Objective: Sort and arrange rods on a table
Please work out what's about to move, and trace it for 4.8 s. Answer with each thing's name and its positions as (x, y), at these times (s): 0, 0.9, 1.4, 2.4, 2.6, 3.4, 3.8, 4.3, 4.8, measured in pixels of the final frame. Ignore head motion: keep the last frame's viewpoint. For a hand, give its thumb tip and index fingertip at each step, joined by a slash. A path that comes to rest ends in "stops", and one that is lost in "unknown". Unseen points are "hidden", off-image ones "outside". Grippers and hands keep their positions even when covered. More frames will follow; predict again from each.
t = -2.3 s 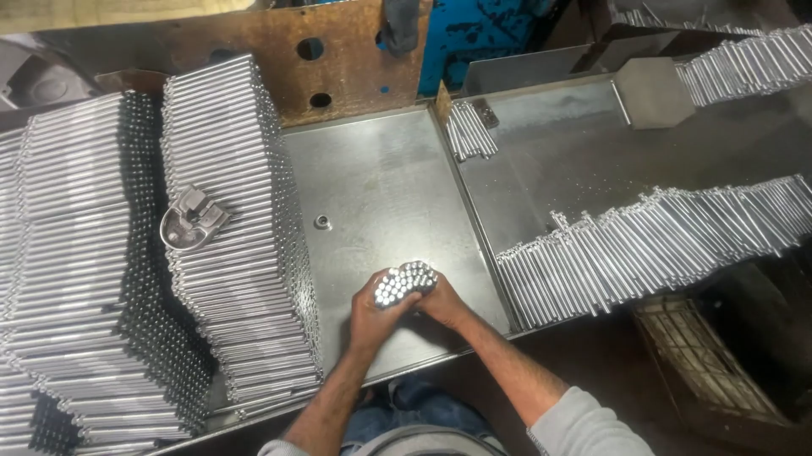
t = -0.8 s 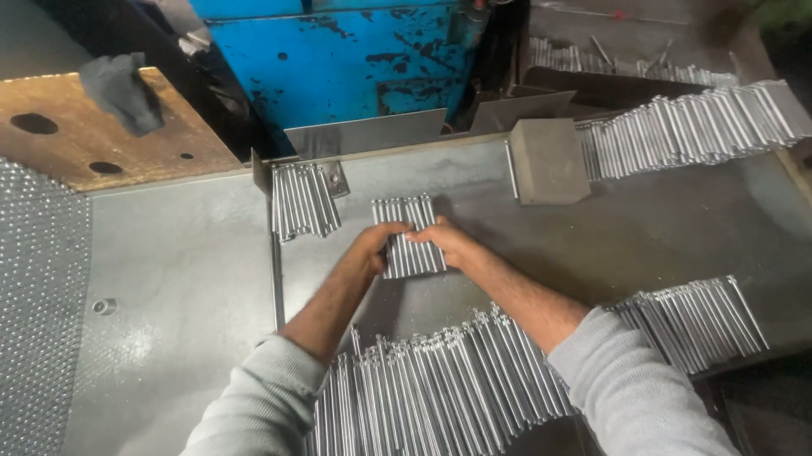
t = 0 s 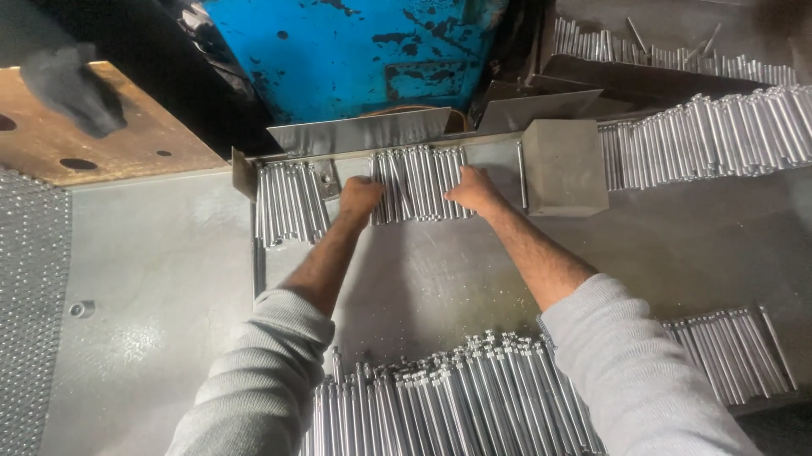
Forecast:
large bundle of steel rods: (419, 184) (441, 191) stops
single steel rod: (521, 175) (504, 170) (492, 201) outside outside outside outside (85, 380) (71, 323)
left hand: (385, 190)/(381, 187) (398, 197)/(379, 167) (352, 239)/(338, 221) outside outside outside outside outside outside
right hand: (446, 193)/(464, 169) (498, 196)/(502, 172) (487, 203)/(494, 172) outside outside outside outside (55, 393)/(64, 397) (47, 334)/(62, 316)

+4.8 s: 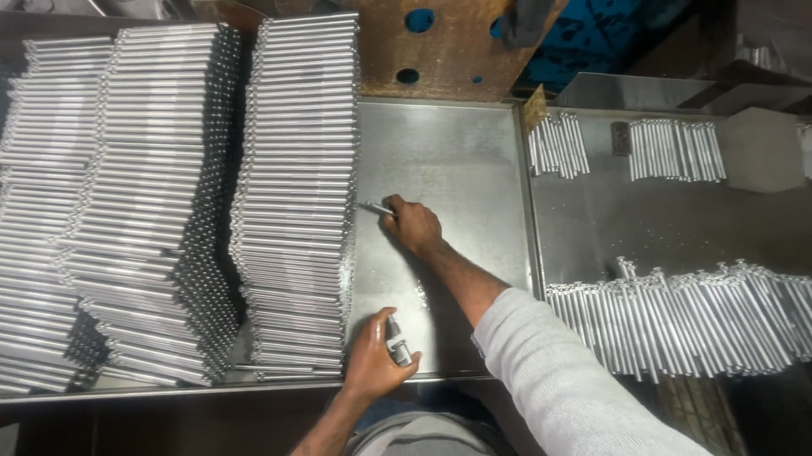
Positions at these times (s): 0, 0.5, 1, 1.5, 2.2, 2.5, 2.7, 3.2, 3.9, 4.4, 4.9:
single steel rod: (386, 212) (601, 167) (588, 147) (420, 283) stops
handful of steel rods: hidden hidden hidden hidden hidden hidden hidden (655, 332) (649, 318) (625, 304) (507, 279)
left hand: (416, 356)/(394, 311) (417, 344)/(384, 306) (417, 341)/(384, 306) (415, 354)/(388, 311) (413, 346)/(388, 305) (415, 349)/(392, 308) (413, 347)/(387, 306) (412, 348)/(383, 308) (407, 347)/(378, 307) (412, 349)/(383, 306) (411, 344)/(392, 314)
right hand: (387, 215)/(385, 204) (590, 172)/(594, 168) (589, 161)/(591, 150) (417, 282)/(428, 292) (621, 306)/(631, 285) (632, 318)/(688, 300) (632, 317)/(704, 303) (635, 320)/(661, 310) (630, 314)/(646, 313) (618, 293)/(619, 276) (486, 285)/(486, 280)

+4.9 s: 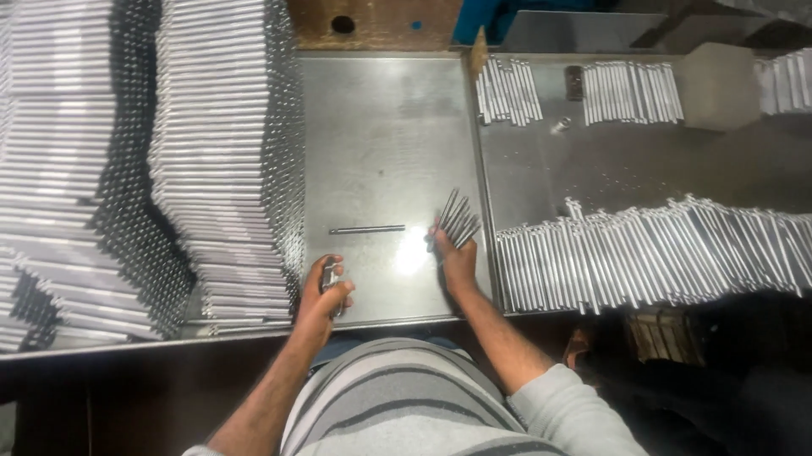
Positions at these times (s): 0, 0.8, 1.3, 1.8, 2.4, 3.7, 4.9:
U-shaped metal snap gauge: (329, 275) (332, 283) (328, 277) (314, 297) (320, 285) (332, 284) (320, 290)
handful of steel rods: (454, 223) (363, 244) (362, 249) (363, 247) (350, 248) (349, 253) (360, 210)
left hand: (350, 284)/(335, 258) (312, 248)/(342, 263) (320, 255)/(338, 265) (300, 262)/(328, 271) (312, 254)/(335, 269) (324, 249)/(340, 269) (290, 252)/(339, 266)
right hand: (433, 229)/(435, 226) (378, 257)/(377, 258) (370, 268)/(369, 269) (380, 259)/(377, 249) (364, 265)/(365, 262) (357, 267)/(355, 264) (379, 212)/(375, 214)

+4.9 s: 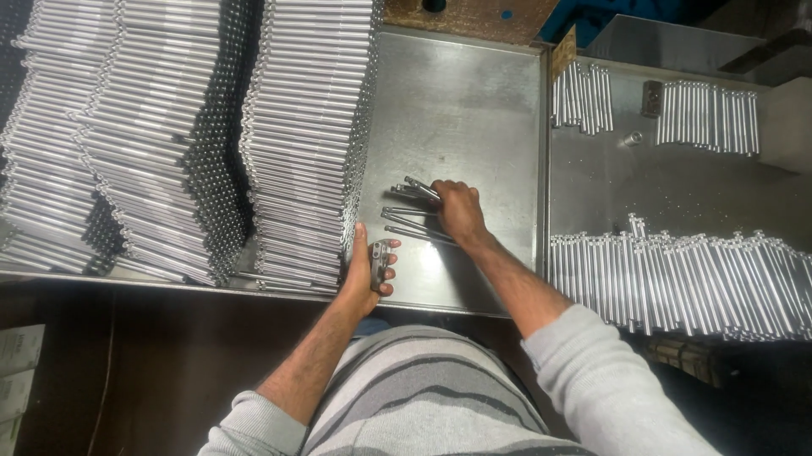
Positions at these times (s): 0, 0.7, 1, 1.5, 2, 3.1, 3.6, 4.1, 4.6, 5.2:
U-shaped metal snap gauge: (378, 265) (392, 251) (395, 254) (398, 263) (400, 269) (388, 253) (381, 259) (385, 254) (387, 251) (382, 261)
handful of steel rods: (420, 193) (418, 215) (427, 230) (583, 178) (741, 119) (423, 236) (424, 243) (409, 218) (412, 233) (417, 216)
left hand: (356, 224)/(397, 244) (389, 215)/(400, 240) (378, 210)/(411, 232) (418, 278)/(393, 230) (416, 279)/(389, 236) (369, 207)/(406, 231) (376, 221)/(400, 236) (382, 216)/(399, 236) (382, 212)/(404, 231) (388, 232)/(395, 236)
right hand: (439, 198)/(435, 199) (421, 231)/(422, 226) (420, 249)/(422, 248) (566, 166)/(576, 156) (721, 111)/(733, 102) (424, 247)/(426, 260) (429, 260)/(431, 272) (424, 231)/(421, 225) (425, 244)/(419, 251) (437, 212)/(427, 207)

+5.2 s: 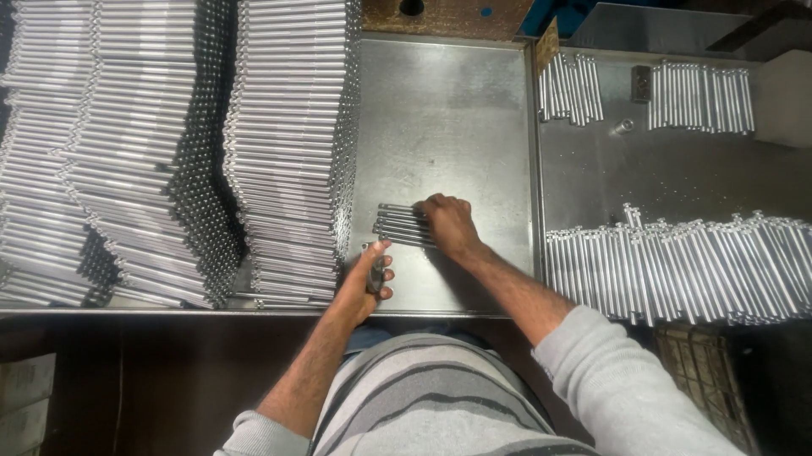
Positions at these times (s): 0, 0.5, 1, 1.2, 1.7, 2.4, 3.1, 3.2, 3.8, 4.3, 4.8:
U-shaped metal snap gauge: (376, 270) (388, 277) (389, 277) (388, 277) (388, 275) (388, 278) (367, 267) (372, 267) (390, 264) (377, 267) (363, 298)
handful of steel rods: hidden hidden hidden (636, 273) (631, 276) (621, 280) (489, 235) (494, 232) (410, 232) (415, 245) (409, 261)
left hand: (379, 241)/(387, 244) (395, 299)/(384, 247) (398, 296)/(385, 246) (399, 296)/(384, 246) (395, 297)/(385, 245) (399, 295)/(384, 246) (388, 280)/(366, 244) (392, 266)/(378, 246) (385, 241)/(390, 256) (372, 245)/(393, 253) (341, 256)/(382, 270)
right hand: (428, 216)/(418, 212) (633, 259)/(678, 252) (617, 258)/(664, 257) (604, 263)/(643, 252) (616, 268)/(628, 266) (601, 262)/(638, 252) (472, 234)/(471, 222) (472, 234)/(473, 222) (407, 257)/(409, 257) (419, 268)/(423, 272) (412, 287)/(419, 289)

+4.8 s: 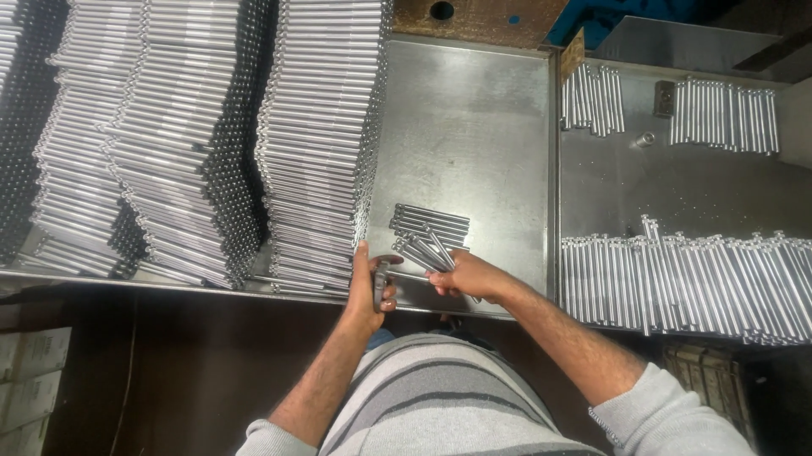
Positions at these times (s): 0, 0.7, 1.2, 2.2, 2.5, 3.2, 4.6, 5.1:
U-shaped metal snap gauge: (379, 286) (396, 281) (367, 287) (393, 286) (394, 289) (369, 293) (364, 288) (393, 273)
handful of steel rods: (426, 253) (418, 250) (424, 258) (412, 260) (417, 260) (419, 270) (431, 256) (414, 254)
left hand: (361, 243)/(399, 261) (396, 252)/(397, 266) (359, 248)/(386, 268) (390, 252)/(403, 268) (396, 254)/(405, 272) (365, 259)/(390, 271) (351, 245)/(385, 266) (416, 289)/(404, 254)
right hand: (428, 279)/(435, 282) (417, 273)/(422, 276) (432, 275)/(440, 282) (418, 270)/(420, 270) (421, 273)/(417, 272) (421, 289)/(425, 296) (419, 267)/(421, 270) (430, 263)/(416, 253)

